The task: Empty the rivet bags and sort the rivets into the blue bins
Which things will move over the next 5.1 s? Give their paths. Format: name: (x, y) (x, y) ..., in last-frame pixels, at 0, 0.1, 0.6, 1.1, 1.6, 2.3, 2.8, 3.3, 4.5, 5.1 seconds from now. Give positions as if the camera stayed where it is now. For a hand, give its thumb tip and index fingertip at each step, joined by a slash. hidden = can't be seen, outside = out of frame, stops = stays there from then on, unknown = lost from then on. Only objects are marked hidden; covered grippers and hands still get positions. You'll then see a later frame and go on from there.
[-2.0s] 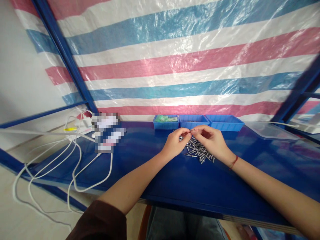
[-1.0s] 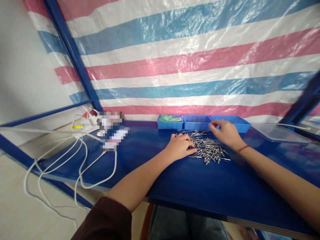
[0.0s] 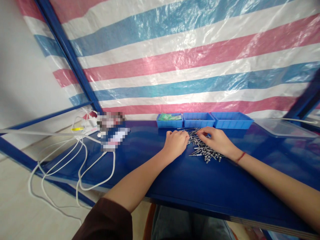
silver blind rivet: hidden (191, 134) (194, 132) (194, 128) (229, 117) hidden hidden hidden hidden hidden
silver blind rivet: hidden hidden hidden hidden hidden (193, 134) (193, 130) (194, 130) (236, 114) hidden
left hand: (188, 136)/(187, 139) (190, 135)/(191, 137) (196, 135)/(197, 135) (193, 134)/(191, 124) (184, 135)/(185, 134) (192, 132)/(194, 133) (192, 133)/(193, 133) (194, 134)/(194, 135) (194, 144)/(190, 139) (187, 138)/(189, 139)
right hand: (198, 133)/(196, 136) (196, 135)/(193, 135) (195, 133)/(193, 133) (199, 128)/(198, 129) (228, 116)/(224, 120) (190, 138)/(190, 141) (196, 130)/(195, 132) (195, 131)/(195, 132) (234, 113)/(237, 118) (201, 132)/(198, 134)

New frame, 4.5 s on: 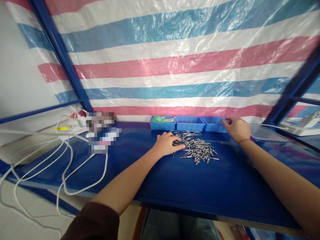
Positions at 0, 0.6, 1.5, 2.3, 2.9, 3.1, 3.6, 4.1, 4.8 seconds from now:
silver blind rivet: hidden hidden (186, 133) (184, 133) (186, 134) (213, 118) hidden hidden hidden
left hand: (185, 147)/(181, 142) (179, 141)/(181, 142) (186, 137)/(186, 136) (187, 137)/(188, 138) (186, 140)/(186, 136) (175, 137)/(170, 131) (179, 143)/(165, 136) (176, 139)/(174, 137) (169, 136)/(172, 140)
right hand: (222, 118)/(224, 123) (192, 135)/(189, 137) (185, 134)/(185, 135) (185, 135)/(184, 135) (190, 135)/(188, 136) (211, 118)/(209, 120) (218, 121)/(218, 123) (188, 138)/(187, 141) (184, 141)/(182, 144)

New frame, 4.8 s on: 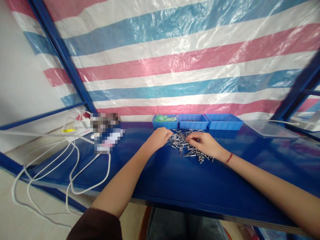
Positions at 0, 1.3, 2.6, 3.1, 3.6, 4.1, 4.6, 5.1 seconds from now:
silver blind rivet: hidden (188, 131) (232, 117) hidden hidden hidden hidden hidden
silver blind rivet: hidden hidden hidden (187, 141) (188, 133) stops
left hand: (171, 135)/(174, 139) (190, 138)/(189, 136) (192, 151)/(191, 149) (185, 142)/(189, 141) (188, 137)/(189, 135) (189, 137)/(191, 135) stops
right hand: (187, 139)/(185, 143) (189, 133)/(189, 133) (231, 115)/(229, 122) (197, 128)/(195, 132) (189, 133)/(188, 133) stops

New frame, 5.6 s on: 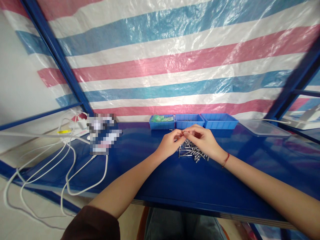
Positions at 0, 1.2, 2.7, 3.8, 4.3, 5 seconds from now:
silver blind rivet: (183, 132) (213, 118) hidden hidden hidden hidden
silver blind rivet: hidden hidden (183, 133) (182, 132) (182, 132) (209, 119)
left hand: (187, 137)/(186, 137) (188, 146)/(186, 147) (182, 132)/(181, 134) (185, 136)/(186, 135) (184, 136)/(182, 136) (177, 137)/(180, 132)
right hand: (185, 133)/(182, 133) (212, 117)/(213, 121) (182, 136)/(182, 137) (184, 134)/(182, 133) (184, 134)/(182, 134) (209, 117)/(209, 123)

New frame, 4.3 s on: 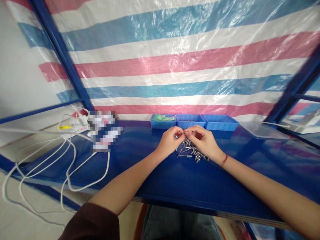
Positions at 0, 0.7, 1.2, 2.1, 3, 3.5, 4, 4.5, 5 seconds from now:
silver blind rivet: (184, 131) (211, 120) hidden hidden hidden hidden hidden hidden hidden
silver blind rivet: hidden hidden hidden hidden (188, 130) (188, 129) (189, 131) (220, 119) hidden
left hand: (185, 135)/(183, 135) (179, 136)/(181, 131) (172, 140)/(175, 139) (171, 139)/(175, 140) (187, 132)/(184, 125) (186, 130)/(187, 128) (186, 131)/(187, 131) (184, 145)/(182, 142) (178, 142)/(178, 143)
right hand: (186, 133)/(184, 133) (210, 118)/(210, 124) (224, 119)/(220, 119) (206, 121)/(204, 124) (188, 133)/(185, 135) (188, 132)/(183, 134) (192, 130)/(192, 133) (220, 118)/(218, 124) (200, 126)/(197, 125)

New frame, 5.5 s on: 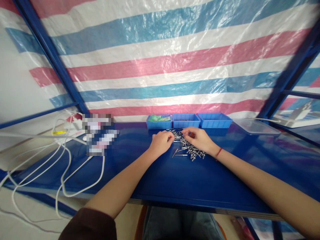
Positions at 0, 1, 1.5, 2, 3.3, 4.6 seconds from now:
silver blind rivet: (174, 137) (180, 130) (180, 129) (216, 115) hidden hidden
silver blind rivet: hidden hidden hidden hidden (179, 133) (213, 116)
left hand: (173, 137)/(174, 140) (178, 131)/(178, 130) (177, 130)/(178, 130) (178, 138)/(177, 137) (177, 136)/(179, 135) (181, 143)/(179, 140)
right hand: (184, 135)/(181, 134) (180, 133)/(177, 133) (181, 132)/(182, 132) (216, 113)/(214, 121) (180, 132)/(180, 133) (211, 115)/(212, 122)

